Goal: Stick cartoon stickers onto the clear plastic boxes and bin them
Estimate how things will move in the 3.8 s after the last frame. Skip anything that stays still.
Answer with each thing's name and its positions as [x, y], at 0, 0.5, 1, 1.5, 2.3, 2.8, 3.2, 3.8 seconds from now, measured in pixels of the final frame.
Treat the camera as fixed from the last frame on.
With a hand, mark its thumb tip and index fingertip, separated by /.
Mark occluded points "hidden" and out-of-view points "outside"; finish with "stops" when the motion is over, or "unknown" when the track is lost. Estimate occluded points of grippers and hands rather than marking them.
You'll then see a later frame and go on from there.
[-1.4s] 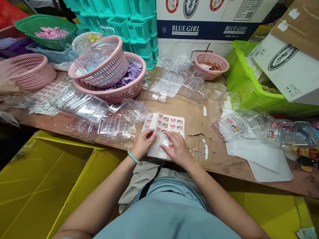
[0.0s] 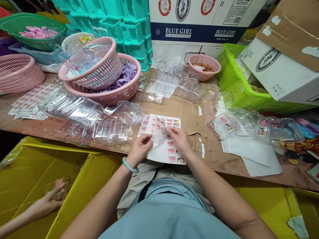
clear plastic box: [195, 145] [195, 145] [195, 145] [195, 145] [175, 127] [170, 135] stops
small cartoon sticker: [164, 131] [168, 130] [182, 112] [180, 116] [177, 123] [171, 132] stops
left hand: [154, 141]/[154, 137] [167, 134]/[170, 134] [171, 119]/[169, 117] [158, 111]/[159, 112] [164, 131]/[166, 124] [162, 130]/[167, 126] [162, 130]/[167, 126] [170, 133]/[168, 126]
right hand: [167, 128]/[164, 128] [166, 143]/[164, 132] [185, 112]/[183, 110] [158, 102]/[166, 73] [183, 123]/[183, 119] [173, 131]/[174, 135] [171, 131]/[173, 136] [171, 133]/[172, 136]

